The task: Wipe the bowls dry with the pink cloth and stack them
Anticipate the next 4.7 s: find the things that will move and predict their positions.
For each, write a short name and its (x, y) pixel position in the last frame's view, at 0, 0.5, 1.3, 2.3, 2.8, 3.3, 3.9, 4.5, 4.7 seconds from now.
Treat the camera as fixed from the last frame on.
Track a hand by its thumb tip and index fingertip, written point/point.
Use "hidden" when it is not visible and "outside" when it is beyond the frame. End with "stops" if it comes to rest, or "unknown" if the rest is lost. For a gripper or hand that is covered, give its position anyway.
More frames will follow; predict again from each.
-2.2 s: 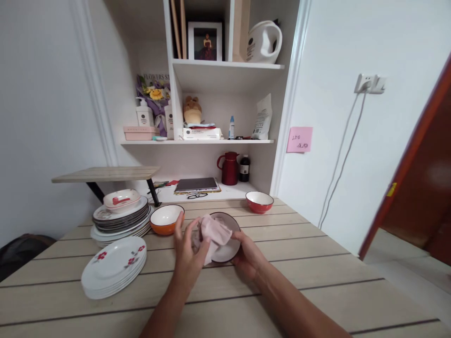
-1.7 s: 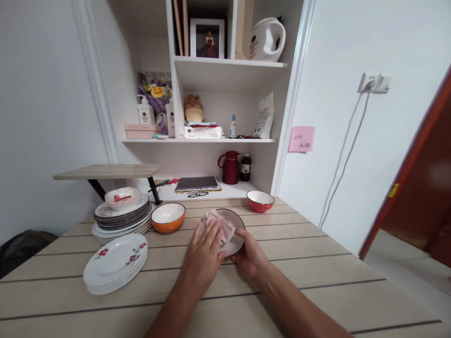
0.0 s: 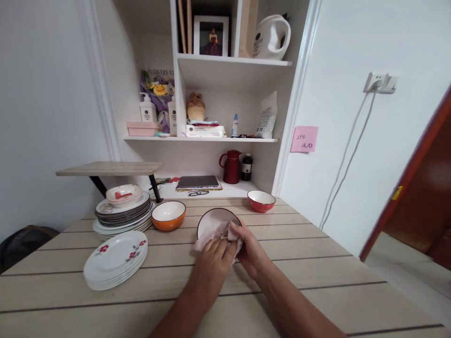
orange bowl with white interior: (220, 233) (224, 233) (226, 235) (216, 229) (223, 232) (211, 233) (221, 234) (221, 238) (222, 242)
left hand: (229, 252)/(236, 245) (221, 249)/(227, 245) (227, 252)/(234, 248) (222, 249)/(231, 239) (219, 247)/(227, 246) (221, 250)/(227, 240) (226, 250)/(231, 248) (230, 254)/(235, 250) (235, 261)/(232, 254)
right hand: (231, 223)/(228, 214) (238, 225)/(236, 206) (236, 220)/(230, 214) (231, 226)/(224, 213) (241, 219)/(225, 216) (225, 232)/(221, 213) (246, 214)/(224, 212) (236, 222)/(224, 219) (238, 220)/(222, 229)

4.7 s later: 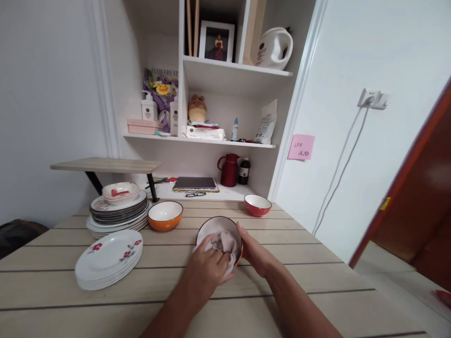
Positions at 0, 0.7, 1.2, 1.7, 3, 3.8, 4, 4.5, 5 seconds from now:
orange bowl with white interior: (219, 244) (219, 240) (222, 236) (210, 236) (222, 242) (211, 240) (227, 241) (224, 239) (209, 238)
pink cloth: (223, 247) (224, 243) (220, 236) (217, 237) (223, 244) (216, 238) (224, 242) (221, 240) (213, 238)
left hand: (231, 264)/(228, 257) (223, 255)/(232, 251) (219, 251)/(227, 247) (219, 252)/(226, 241) (224, 254)/(229, 254) (222, 252)/(230, 244) (226, 255)/(228, 255) (220, 253)/(226, 253) (218, 253)/(226, 244)
right hand: (236, 223)/(219, 231) (232, 226)/(225, 215) (244, 220)/(232, 209) (226, 232)/(219, 215) (232, 227)/(223, 221) (229, 227)/(220, 222) (235, 223)/(226, 225) (244, 222)/(235, 211) (227, 229)/(219, 221)

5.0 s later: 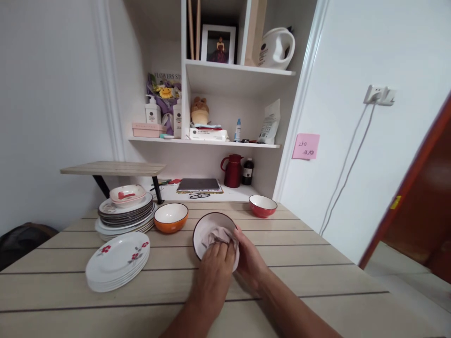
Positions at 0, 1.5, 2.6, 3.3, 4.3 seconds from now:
orange bowl with white interior: (216, 239) (236, 243) (227, 242) (225, 244) (219, 243)
pink cloth: (221, 239) (228, 242) (229, 245) (227, 248) (226, 248)
left hand: (226, 254)/(234, 245) (224, 250)/(230, 250) (220, 250)/(233, 237) (215, 261)/(233, 250) (221, 266)/(235, 241)
right hand: (235, 230)/(226, 222) (251, 221)/(236, 218) (239, 227)/(233, 218) (243, 223)/(232, 220) (231, 232)/(224, 224)

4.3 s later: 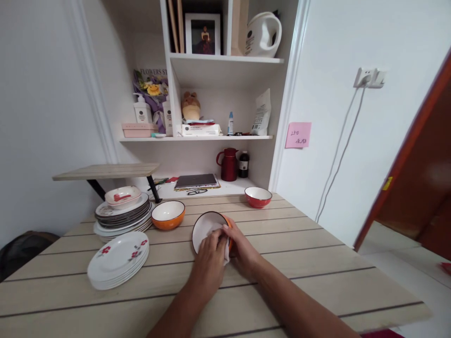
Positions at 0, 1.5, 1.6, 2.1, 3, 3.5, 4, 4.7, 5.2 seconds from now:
orange bowl with white interior: (214, 237) (230, 241) (231, 241) (212, 233) (226, 237) (214, 237) (228, 240) (210, 235) (226, 238)
left hand: (218, 257)/(230, 233) (231, 254)/(239, 251) (231, 254)/(239, 250) (221, 248)/(231, 234) (230, 253)/(238, 244) (226, 250)/(234, 237) (234, 260)/(242, 252) (221, 246)/(229, 234) (232, 256)/(239, 249)
right hand: (224, 225)/(218, 217) (237, 220)/(228, 214) (239, 219)/(229, 213) (224, 222)/(219, 213) (246, 218)/(232, 205) (225, 228)/(220, 217) (243, 218)/(230, 211) (222, 228)/(217, 217) (240, 216)/(225, 224)

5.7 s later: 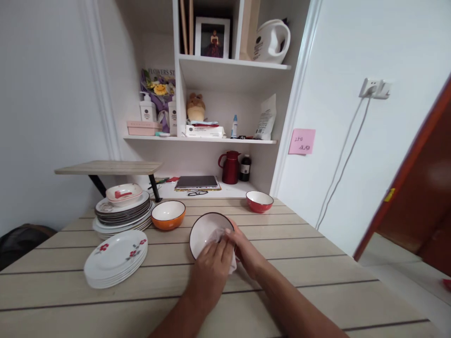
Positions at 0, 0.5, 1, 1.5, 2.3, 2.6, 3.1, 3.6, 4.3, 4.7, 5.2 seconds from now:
orange bowl with white interior: (213, 239) (225, 242) (211, 237) (230, 246) (230, 241) (230, 243) (212, 236) (236, 245) (214, 231) (219, 234) (226, 238)
pink cloth: (221, 241) (224, 246) (215, 240) (228, 250) (228, 246) (225, 246) (221, 242) (226, 241) (215, 236) (228, 245) (221, 241)
left hand: (225, 253)/(234, 240) (239, 264)/(234, 252) (221, 251)/(230, 239) (238, 267)/(241, 261) (236, 261)/(242, 255) (234, 262)/(240, 258) (223, 251)/(229, 241) (236, 260)/(240, 252) (221, 248)/(230, 235) (235, 261)/(241, 255) (231, 257)/(239, 248)
right hand: (226, 229)/(220, 219) (244, 224)/(228, 220) (225, 231)/(220, 215) (239, 237)/(231, 219) (237, 234)/(230, 217) (242, 228)/(233, 215) (223, 237)/(220, 218) (248, 228)/(235, 215) (226, 230)/(225, 212) unknown

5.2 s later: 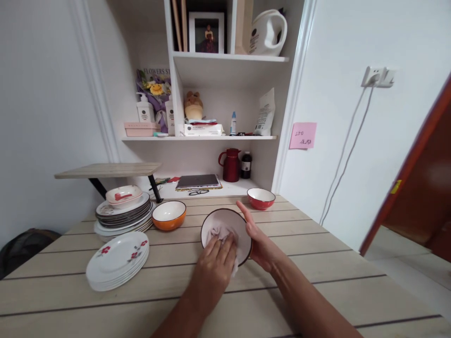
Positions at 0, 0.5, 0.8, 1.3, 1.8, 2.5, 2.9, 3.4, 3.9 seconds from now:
orange bowl with white interior: (226, 238) (213, 238) (238, 246) (212, 232) (238, 248) (217, 232) (240, 243) (213, 234) (231, 239)
pink cloth: (221, 240) (217, 238) (234, 251) (217, 237) (229, 246) (218, 237) (231, 243) (219, 238) (224, 247)
left hand: (232, 256)/(239, 246) (223, 251)/(233, 235) (243, 266)/(247, 257) (220, 250)/(229, 236) (239, 260)/(240, 252) (222, 249)/(233, 233) (233, 255)/(239, 243) (222, 251)/(230, 235) (222, 251)/(229, 253)
right hand: (247, 223)/(238, 203) (225, 228)/(220, 216) (246, 221)/(235, 216) (221, 233)/(222, 210) (243, 230)/(233, 217) (225, 229)/(227, 210) (247, 231)/(238, 211) (227, 232)/(224, 210) (242, 226)/(237, 207)

